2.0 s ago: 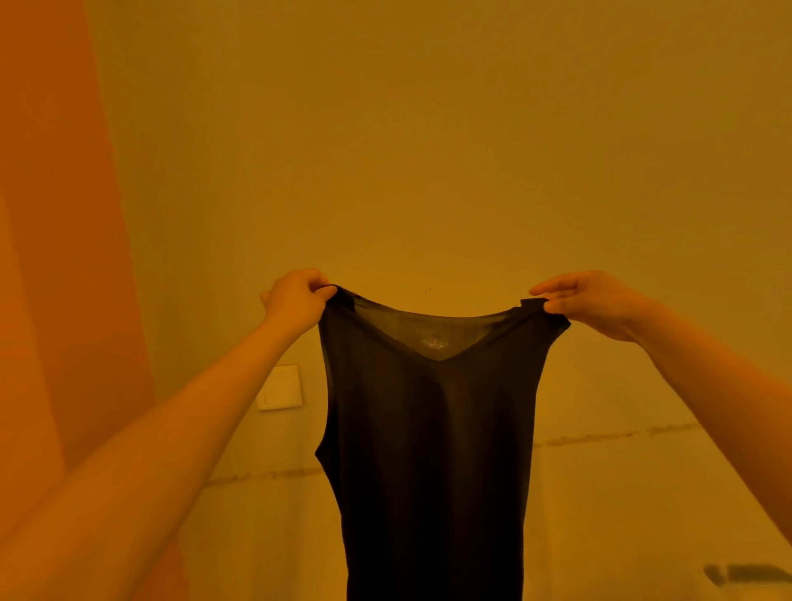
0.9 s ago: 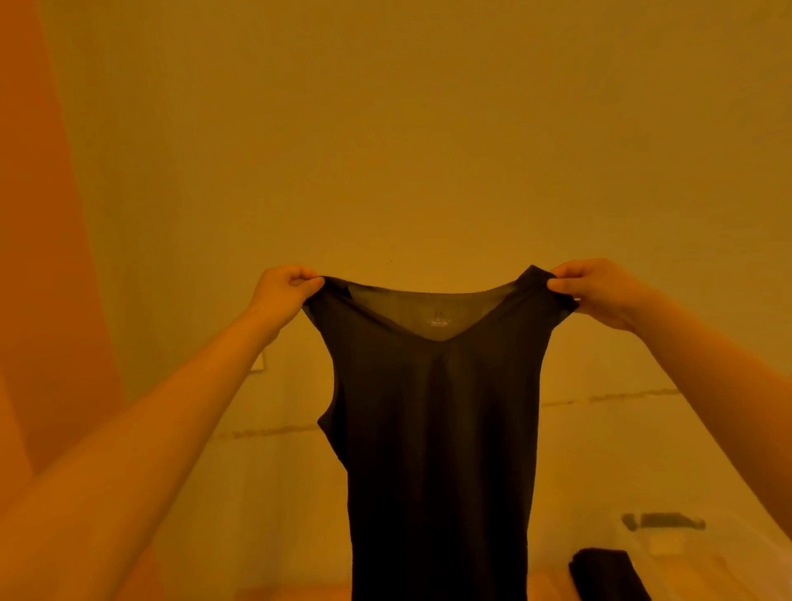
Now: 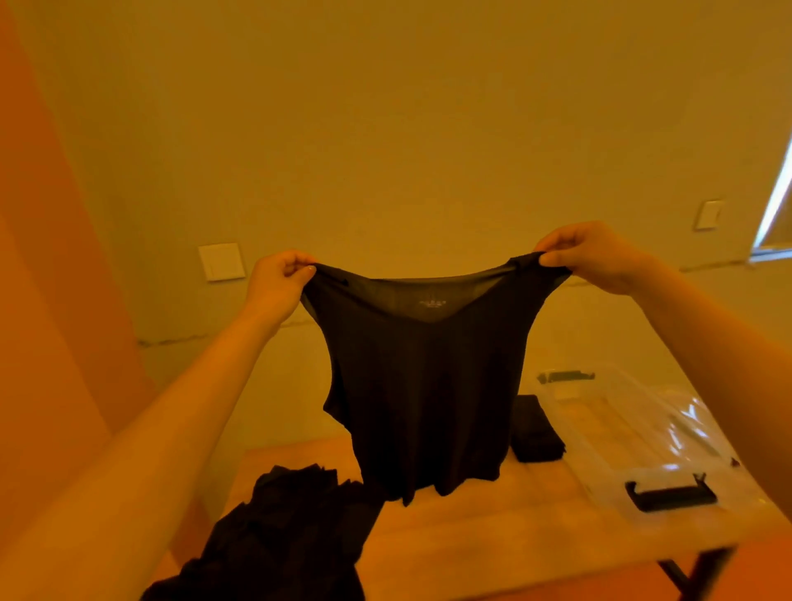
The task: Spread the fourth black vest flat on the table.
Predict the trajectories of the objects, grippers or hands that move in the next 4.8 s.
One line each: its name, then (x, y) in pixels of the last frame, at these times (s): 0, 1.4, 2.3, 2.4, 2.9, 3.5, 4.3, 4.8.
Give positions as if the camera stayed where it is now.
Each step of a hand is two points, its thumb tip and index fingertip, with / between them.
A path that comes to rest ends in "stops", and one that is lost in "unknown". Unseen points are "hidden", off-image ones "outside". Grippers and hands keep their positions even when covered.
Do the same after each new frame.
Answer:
black sleeveless vest: (428, 403) (442, 465) (441, 487) (443, 492) (448, 500) (450, 505) (458, 500) (462, 497)
left hand: (309, 265)/(317, 259) (403, 417)/(397, 407) (402, 441)/(390, 430) (402, 444)/(385, 432) outside outside (365, 596)/(367, 591) outside/(397, 586)
right hand: (541, 262)/(536, 257) (451, 396)/(447, 389) (439, 423)/(442, 417) (446, 435)/(448, 420) (563, 578)/(573, 580) (574, 580)/(572, 588) (604, 538)/(599, 532) (602, 544)/(584, 523)

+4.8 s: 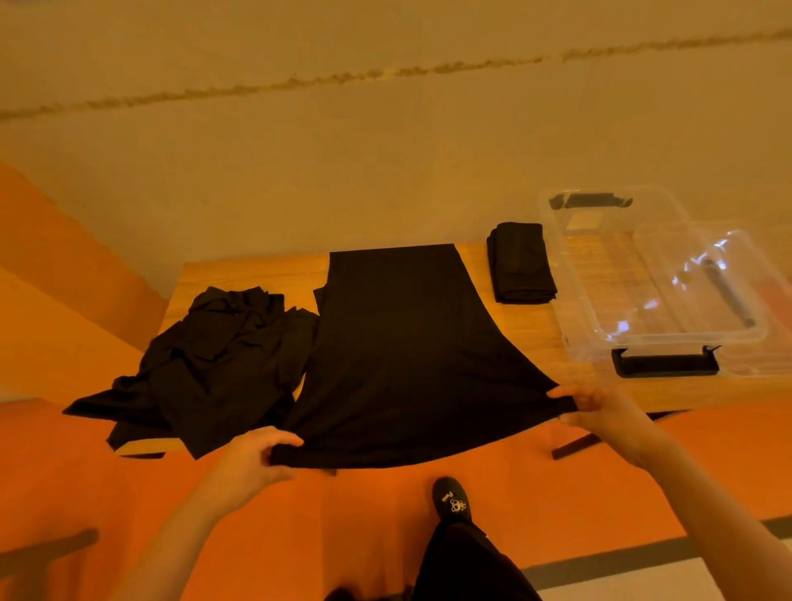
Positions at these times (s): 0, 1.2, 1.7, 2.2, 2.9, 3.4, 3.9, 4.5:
black sleeveless vest: (403, 357) (404, 126) (374, 79) (399, 71) (380, 28) (385, 314) (384, 369) (376, 398)
left hand: (297, 473)/(307, 444) outside outside outside outside (227, 369)/(236, 370) (230, 421)/(241, 424) (231, 443)/(237, 446)
right hand: (558, 420)/(545, 396) outside outside outside outside (590, 316)/(583, 319) (592, 382)/(585, 382) (598, 419)/(590, 423)

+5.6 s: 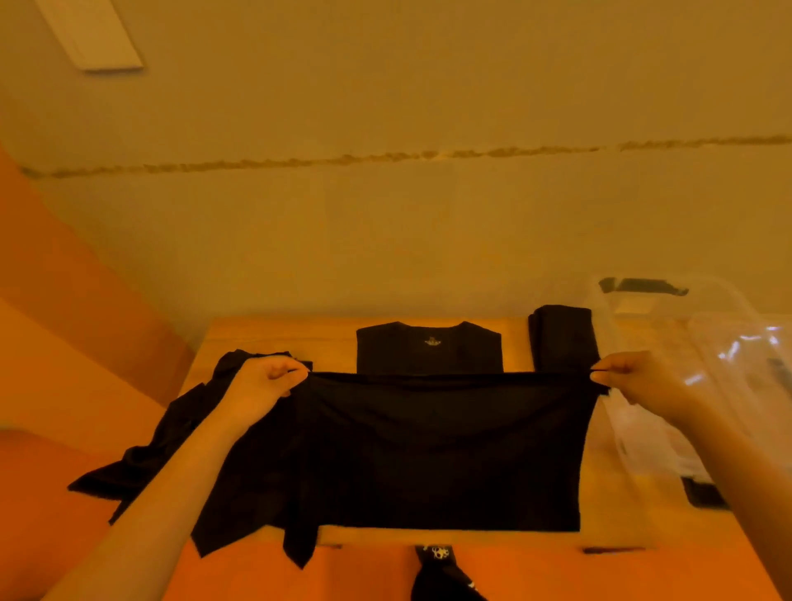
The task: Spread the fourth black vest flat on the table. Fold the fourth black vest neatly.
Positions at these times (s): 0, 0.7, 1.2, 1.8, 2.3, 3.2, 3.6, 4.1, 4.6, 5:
black sleeveless vest: (439, 446) (431, 398) (430, 389) (437, 396) (436, 403) (444, 446) (440, 444) (451, 420) (447, 493) (421, 428)
left hand: (305, 370)/(312, 370) (386, 388)/(378, 367) (348, 420)/(331, 403) (320, 431)/(303, 403) (376, 517)/(366, 476) (353, 568)/(351, 516) (333, 511)/(341, 505) (281, 356)/(285, 360) (211, 342)/(229, 341) (294, 326)/(303, 335)
right hand: (595, 376)/(591, 378) (463, 362)/(469, 337) (457, 411)/(461, 395) (483, 442)/(486, 416) (544, 499)/(541, 458) (540, 574)/(537, 510) (572, 525)/(559, 506) (647, 386)/(643, 389) (745, 375)/(739, 395) (557, 327)/(545, 330)

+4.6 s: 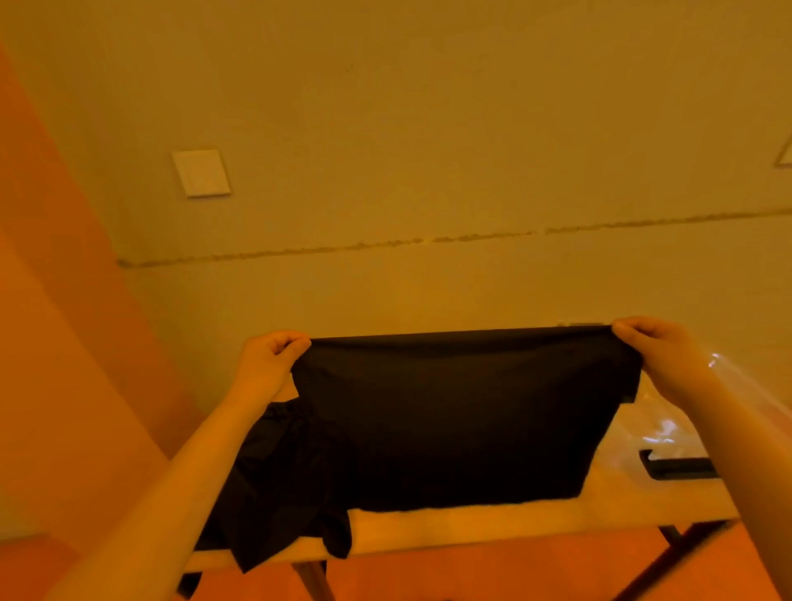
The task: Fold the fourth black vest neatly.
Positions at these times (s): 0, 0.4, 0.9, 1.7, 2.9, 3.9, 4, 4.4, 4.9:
black sleeveless vest: (460, 419) (433, 428) (431, 431) (435, 423) (450, 465) (439, 432) (437, 430) (438, 423) (438, 415)
left hand: (302, 339)/(311, 340) (329, 360)/(335, 366) (394, 395)/(381, 376) (388, 494)/(367, 491) outside/(390, 568) (361, 409)/(361, 407) (356, 406)/(355, 405) (368, 400)/(361, 394) (393, 410)/(380, 386)
right hand: (614, 326)/(604, 327) (522, 347)/(514, 349) (456, 388)/(459, 369) (498, 482)/(498, 457) (575, 567)/(542, 538) (508, 396)/(493, 392) (508, 392)/(495, 391) (498, 404)/(488, 390) (485, 417)/(495, 409)

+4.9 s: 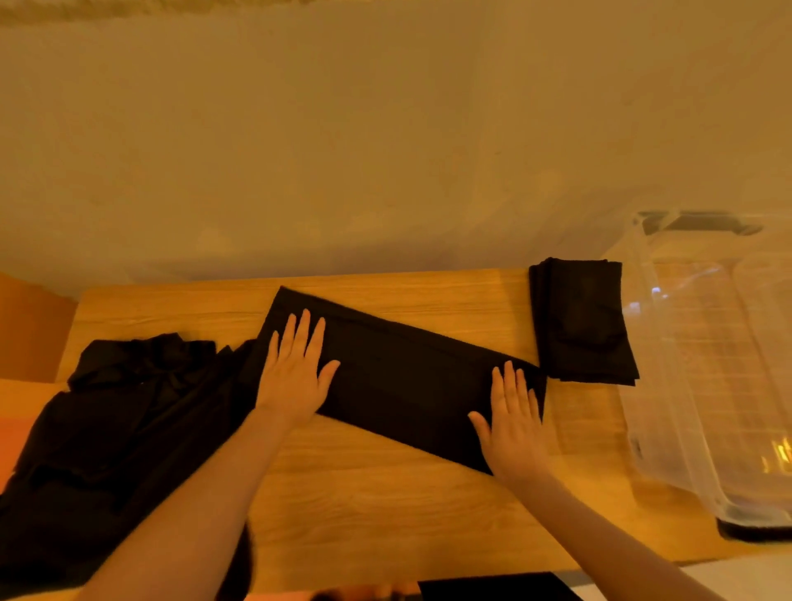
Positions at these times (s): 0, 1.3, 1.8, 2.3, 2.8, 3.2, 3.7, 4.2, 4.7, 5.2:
black sleeveless vest: (402, 379) (403, 428) (407, 432) (401, 490) (404, 429) (400, 396) (399, 392) (399, 389) (393, 391) (396, 382)
left hand: (333, 357)/(315, 315) (385, 535)/(395, 481) outside/(401, 574) (384, 577)/outside (357, 376)/(361, 383) (344, 326)/(348, 330) (339, 324)/(327, 323) (382, 407)/(361, 365) (358, 469)/(370, 447) (349, 372)/(359, 376)
right hand: (478, 412)/(496, 368) outside/(476, 520) (473, 585)/(454, 551) (474, 578)/(465, 573) (440, 366)/(424, 352) (427, 324)/(421, 323) (430, 312)/(440, 303) (429, 398)/(439, 358) (452, 479)/(430, 445) (435, 364)/(425, 354)

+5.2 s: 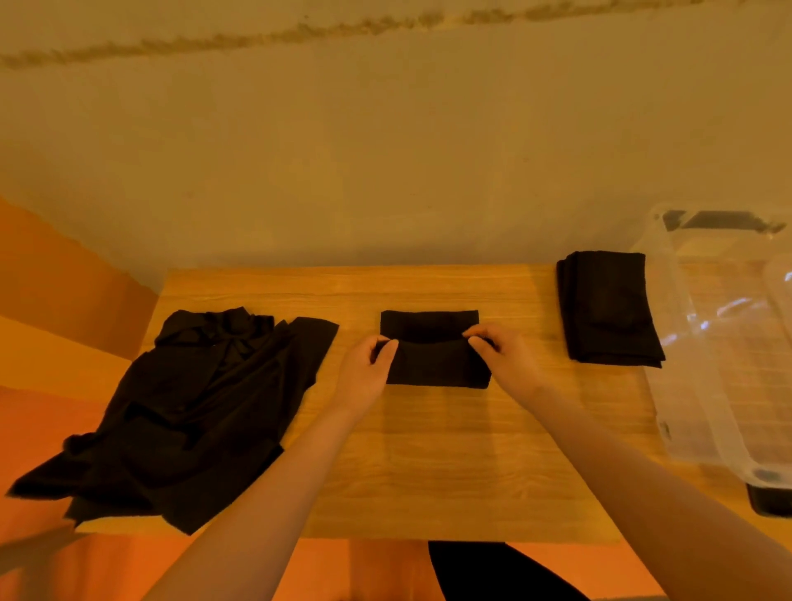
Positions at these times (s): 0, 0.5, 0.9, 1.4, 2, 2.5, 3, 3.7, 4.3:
black sleeveless vest: (433, 351) (431, 338) (424, 336) (434, 335) (453, 360) (461, 365) (539, 409) (627, 431) (626, 421)
left hand: (392, 337)/(400, 343) (397, 325)/(387, 313) (379, 318)/(365, 309) (410, 323)/(403, 312) (451, 363)/(453, 326) (445, 368)/(431, 330) (502, 435)/(492, 388) (501, 439)/(481, 399) (503, 438)/(484, 393)
right hand: (468, 337)/(459, 329) (464, 311)/(454, 297) (455, 295)/(448, 284) (452, 312)/(442, 297) (448, 351)/(452, 330) (465, 379)/(468, 351) (536, 443)/(553, 406) (589, 416)/(622, 395) (587, 413)/(615, 389)

